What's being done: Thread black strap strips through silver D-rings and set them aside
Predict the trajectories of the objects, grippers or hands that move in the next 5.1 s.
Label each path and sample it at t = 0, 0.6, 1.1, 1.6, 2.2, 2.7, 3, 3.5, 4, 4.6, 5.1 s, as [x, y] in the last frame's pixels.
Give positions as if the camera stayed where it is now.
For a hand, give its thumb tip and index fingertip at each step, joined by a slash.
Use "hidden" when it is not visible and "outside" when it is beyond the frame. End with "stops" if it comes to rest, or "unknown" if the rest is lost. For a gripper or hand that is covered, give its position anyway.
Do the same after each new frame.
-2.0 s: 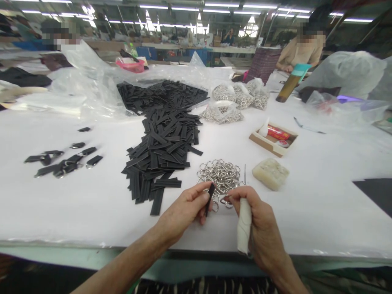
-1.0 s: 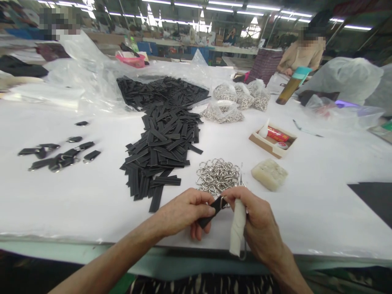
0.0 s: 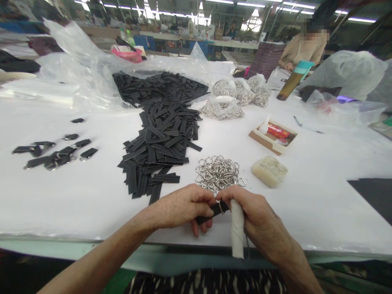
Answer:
awl with white wrapped handle: [237, 225] [228, 231] [231, 235] [240, 219] [237, 222] [236, 222] [240, 219] [242, 217] [240, 216] [250, 216] [306, 220]
black strap strip: [212, 212] [210, 193] [213, 196] [218, 194] [218, 195] [217, 201] stops
silver D-ring: [220, 206] [210, 189] [214, 196] [218, 199] [219, 201] [218, 209] hidden hidden hidden [223, 203] [222, 200]
left hand: [214, 217]/[220, 218] [217, 198]/[221, 188] [216, 191]/[211, 193] [224, 202]/[225, 196] [222, 202]/[226, 206] [217, 205]/[222, 212] [219, 204]/[225, 209] [221, 207]/[224, 210] [222, 205]/[221, 207] [223, 204]/[222, 209] [223, 200]/[223, 208]
right hand: [235, 207]/[220, 206] [230, 214]/[217, 221] [224, 211]/[224, 221] [229, 199]/[231, 201] [227, 201]/[231, 202] [224, 202]/[231, 207] [225, 201]/[232, 205] [224, 200]/[230, 203] [223, 199]/[230, 203] [229, 200]/[237, 204] [276, 200]/[268, 194]

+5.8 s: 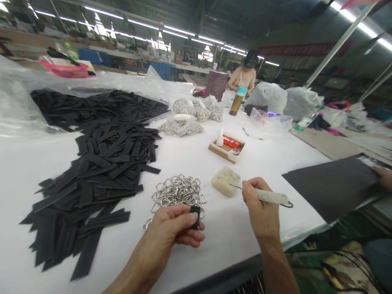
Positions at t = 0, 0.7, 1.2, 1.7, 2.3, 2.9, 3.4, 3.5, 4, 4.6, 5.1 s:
awl with white wrapped handle: [266, 196] [262, 192] [251, 206] [244, 206] [244, 197] [257, 233] [237, 234] [234, 235] [225, 244] [170, 275] [172, 270]
black strap strip: [195, 216] [193, 221] [193, 223] [194, 224] [192, 230] [184, 229] [104, 231] [60, 231] [2, 221] outside outside
silver D-ring: hidden hidden [200, 219] [200, 219] [197, 227] [189, 227] [112, 230] [69, 228] hidden hidden hidden
black strap strip: [109, 219] [109, 219] [109, 219] [109, 219] [109, 219] [109, 219] [109, 219] [109, 219] [109, 219] [112, 223] [115, 236]
left hand: [201, 216]/[198, 222] [201, 219]/[199, 227] [199, 224]/[201, 230] [199, 226]/[202, 231] [199, 228]/[200, 240] [189, 226]/[190, 235] [113, 226]/[111, 233] [66, 221]/[65, 228] outside [94, 234]/[111, 231] [117, 235]/[119, 242]
right hand: [245, 181]/[248, 195] [244, 181]/[247, 193] [228, 197]/[232, 211] [220, 199]/[226, 214] [223, 191]/[227, 207] [221, 215]/[227, 215] unknown

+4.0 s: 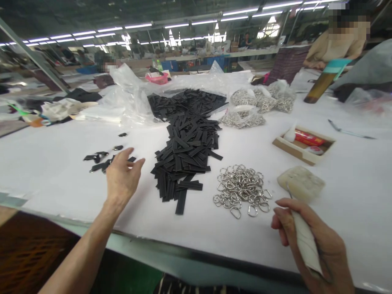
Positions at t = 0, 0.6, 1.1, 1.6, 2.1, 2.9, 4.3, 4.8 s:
awl with white wrapped handle: [304, 238] [237, 238] [240, 234] [276, 238] [275, 235] [272, 238] [270, 231] [276, 228]
black strap strip: [149, 164] [128, 151] stops
black strap strip: [191, 185] [191, 184] [198, 192] [242, 209] [247, 208] [246, 209] [245, 202] [247, 204]
silver D-ring: hidden hidden hidden [252, 205] [260, 201] [250, 196] [245, 209] [248, 210]
left hand: [143, 160]/[136, 152] [183, 187]/[190, 189] [199, 192]/[200, 197] [253, 204]/[253, 207] [257, 216]/[262, 216] [253, 211]/[246, 188] [257, 213]/[262, 213] [252, 210]/[262, 215]
right hand: [276, 211]/[275, 204] [243, 218]/[232, 217] [250, 221]/[236, 212] [261, 213]/[256, 209] [266, 211]/[262, 199] [261, 219]/[258, 212] [257, 209]/[259, 210] [257, 208]/[262, 205]

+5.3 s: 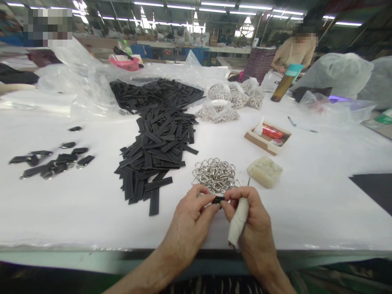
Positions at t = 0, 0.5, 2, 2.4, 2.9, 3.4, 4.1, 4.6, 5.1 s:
awl with white wrapped handle: [239, 219] [240, 213] [248, 214] [312, 219] [335, 210] [322, 186] [347, 200] [297, 197] [285, 192]
black strap strip: [218, 199] [217, 201] [214, 203] [215, 201] [221, 196] [233, 195] [233, 198] stops
silver D-ring: hidden hidden [221, 202] [221, 201] hidden hidden hidden [238, 195] [238, 200]
left hand: [218, 205]/[224, 213] [223, 206]/[229, 209] [220, 201]/[223, 207] [221, 198]/[222, 206] [230, 194]/[228, 200] [241, 193]/[236, 197] [238, 197]/[239, 205] stops
right hand: [226, 203]/[229, 200] [224, 201]/[230, 201] [228, 198]/[235, 203] [284, 197]/[273, 194] [296, 182]/[297, 195] [291, 169]/[294, 182] [296, 177]/[299, 192] [263, 184]/[269, 201] [257, 184]/[262, 199]

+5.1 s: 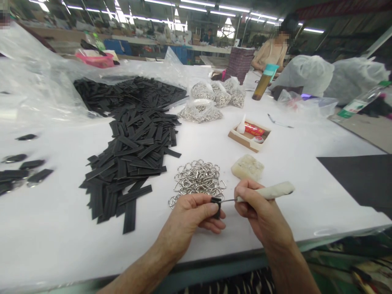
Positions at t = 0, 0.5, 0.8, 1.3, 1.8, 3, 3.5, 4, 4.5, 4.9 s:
awl with white wrapped handle: [265, 194] [300, 189] [295, 198] [294, 209] hidden [230, 218] [215, 211] [220, 207] [234, 207] [237, 203]
black strap strip: [216, 207] [212, 215] [210, 214] [208, 215] [173, 218] hidden hidden hidden hidden hidden
black strap strip: [135, 194] [135, 194] [135, 194] [135, 194] [135, 194] [139, 195] [136, 196] [180, 202] [200, 214] [204, 224]
left hand: [221, 205]/[223, 212] [220, 212]/[221, 225] [217, 212]/[218, 224] [212, 212]/[213, 224] [175, 219]/[180, 227] [134, 197]/[139, 194] [134, 195]/[137, 198] [183, 203]/[188, 209] [203, 215]/[208, 223] [208, 224]/[213, 229]
right hand: [238, 187]/[244, 202] [268, 177]/[278, 198] [266, 184]/[272, 202] [257, 191]/[258, 200] unknown

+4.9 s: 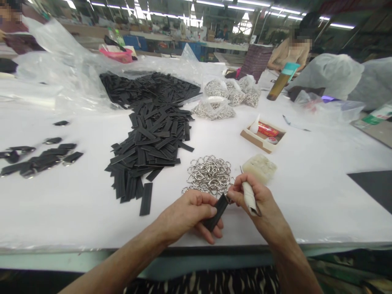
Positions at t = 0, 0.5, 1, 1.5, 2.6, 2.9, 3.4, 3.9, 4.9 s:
awl with white wrapped handle: [249, 197] [245, 201] [244, 205] [243, 211] [230, 220] [237, 225] [241, 211] [241, 206] [243, 205]
black strap strip: [216, 212] [218, 209] [216, 210] [214, 213] [212, 195] [212, 196] [215, 190] [215, 193] [218, 198]
silver D-ring: [228, 197] [224, 195] [225, 197] [223, 204] [211, 190] [213, 196] [216, 196] hidden hidden
left hand: [220, 213]/[225, 219] [222, 209]/[232, 209] [223, 210]/[229, 218] [215, 214]/[220, 227] [214, 200]/[215, 189] [214, 190]/[213, 192] [218, 196]/[225, 196] [217, 198]/[225, 202] [225, 207]/[232, 208]
right hand: [229, 191]/[236, 191] [226, 188]/[233, 189] [230, 189]/[234, 192] [230, 197]/[231, 201] [225, 207]/[215, 213] [223, 207]/[219, 205] [223, 196]/[228, 194] [223, 196]/[228, 193] [223, 198]/[232, 195]

